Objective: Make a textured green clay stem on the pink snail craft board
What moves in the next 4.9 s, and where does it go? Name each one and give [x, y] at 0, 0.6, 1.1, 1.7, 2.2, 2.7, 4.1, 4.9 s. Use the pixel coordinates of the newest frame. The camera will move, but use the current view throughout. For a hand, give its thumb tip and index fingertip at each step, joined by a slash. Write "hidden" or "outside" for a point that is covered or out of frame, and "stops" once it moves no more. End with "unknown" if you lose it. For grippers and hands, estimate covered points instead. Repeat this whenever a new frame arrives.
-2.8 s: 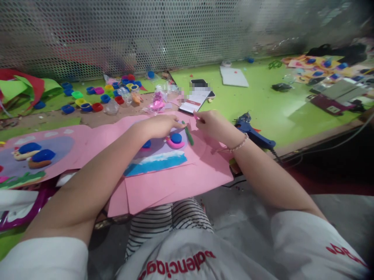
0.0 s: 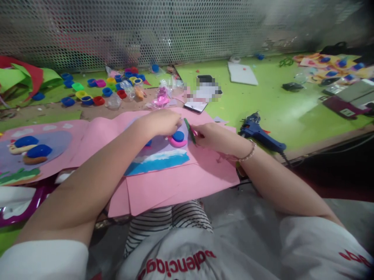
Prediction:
pink plastic clay sculpting tool: [195, 132] [190, 133] [191, 133] [188, 131] [189, 132] [192, 128] [196, 116] [197, 116]
left hand: [173, 129]/[174, 133] [177, 131]/[178, 133] [175, 131]/[175, 135] [174, 130]/[174, 134] [172, 130]/[174, 134] [176, 129]/[175, 134] [193, 130]/[182, 117] [195, 129]/[184, 115]
right hand: [201, 139]/[198, 141] [193, 141]/[188, 142] [196, 140]/[194, 143] [193, 139]/[186, 134] [193, 138]/[190, 141] [196, 135]/[189, 135] [203, 122]/[193, 112] [202, 123]/[193, 113]

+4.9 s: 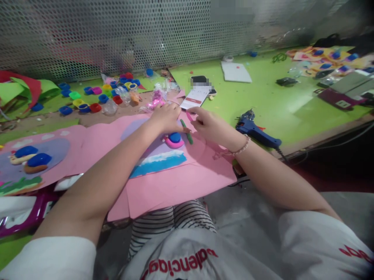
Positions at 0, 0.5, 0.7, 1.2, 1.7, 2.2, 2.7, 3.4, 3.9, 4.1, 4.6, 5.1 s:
pink plastic clay sculpting tool: [191, 117] [191, 118] [192, 118] [197, 118] [190, 127] [193, 127] [194, 139] [194, 137] [196, 141] [196, 143] [196, 139] [191, 144]
left hand: [190, 130]/[179, 117] [189, 124]/[179, 118] [189, 124]/[179, 117] [180, 116]/[179, 113] [183, 125]/[173, 132] [191, 131]/[171, 133] [187, 135]/[169, 133] stops
right hand: [196, 123]/[187, 115] [197, 122]/[188, 114] [198, 122]/[188, 114] [199, 124]/[195, 126] [194, 128]/[194, 135] [194, 129]/[198, 137] [199, 143]/[193, 145] [196, 141]/[191, 143] unknown

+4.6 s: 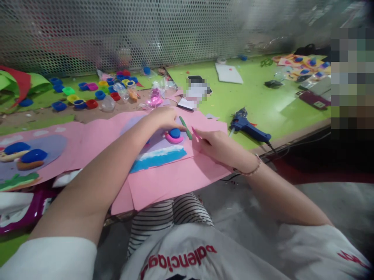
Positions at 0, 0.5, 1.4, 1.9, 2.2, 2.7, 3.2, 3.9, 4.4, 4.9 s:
pink plastic clay sculpting tool: [196, 135] [191, 140] [188, 135] [187, 132] [194, 128] [193, 139] [188, 138] [191, 136] [200, 127] [191, 141]
left hand: [188, 131]/[170, 130] [187, 131]/[171, 128] [186, 125]/[170, 126] [187, 123]/[170, 128] [187, 124]/[173, 127] [194, 132]/[173, 128] [193, 134]/[173, 130] [192, 136]/[175, 129] [195, 138]/[175, 128] [195, 131]/[174, 129]
right hand: [200, 142]/[193, 141] [197, 145]/[190, 144] [191, 140]/[187, 143] [189, 137]/[187, 138] [200, 134]/[190, 127] [201, 140]/[200, 140] [198, 139]/[198, 139] [201, 136]/[201, 138] [208, 131]/[210, 134] [202, 139]/[201, 140]

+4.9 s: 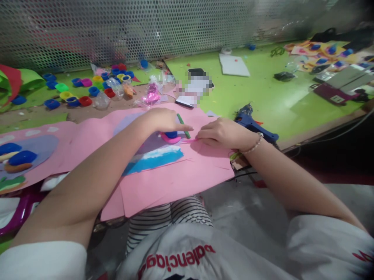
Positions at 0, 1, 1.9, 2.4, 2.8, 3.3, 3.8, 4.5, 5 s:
pink plastic clay sculpting tool: [189, 142] [194, 126] [195, 139] [193, 141] [189, 142] [185, 138] [186, 139] [203, 128] [205, 126]
left hand: [193, 131]/[172, 128] [193, 137]/[173, 125] [189, 140]/[175, 134] [186, 138]/[176, 132] [186, 139]/[176, 132] [187, 127]/[173, 127] [187, 131]/[175, 123] [193, 140]/[174, 124] [195, 137]/[174, 124]
right hand: [200, 139]/[200, 140] [205, 129]/[205, 133] [199, 142]/[195, 145] [194, 142]/[192, 142] [191, 144]/[193, 143] [185, 145]/[187, 143] [189, 147]/[186, 132] [208, 135]/[200, 124] [210, 132]/[202, 123]

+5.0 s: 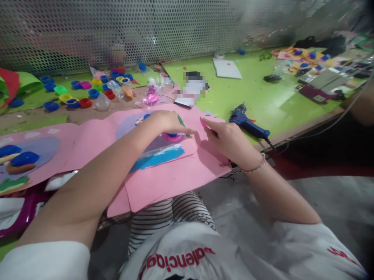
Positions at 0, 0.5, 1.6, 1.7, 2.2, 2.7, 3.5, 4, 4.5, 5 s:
pink plastic clay sculpting tool: [203, 124] hidden [187, 100] [188, 100] [188, 102] [186, 104] [186, 107] [180, 112] stops
left hand: [195, 135]/[173, 124] [190, 116]/[175, 125] [186, 116]/[170, 120] [187, 118]/[170, 120] [187, 122]/[169, 122] [182, 113]/[169, 120] [203, 160]/[198, 155] [221, 174]/[230, 151] stops

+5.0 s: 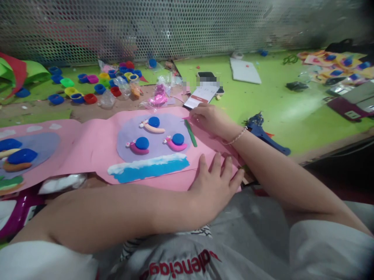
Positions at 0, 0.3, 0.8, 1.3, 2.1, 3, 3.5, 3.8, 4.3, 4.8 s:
left hand: [227, 195]/[240, 168] [228, 195]/[240, 168] [228, 193]/[240, 168] [226, 192]/[240, 169] [230, 188]/[241, 168] [227, 189]/[240, 169] [229, 186]/[240, 169] [227, 190]/[241, 169] [230, 187]/[241, 168] [232, 184]/[240, 168]

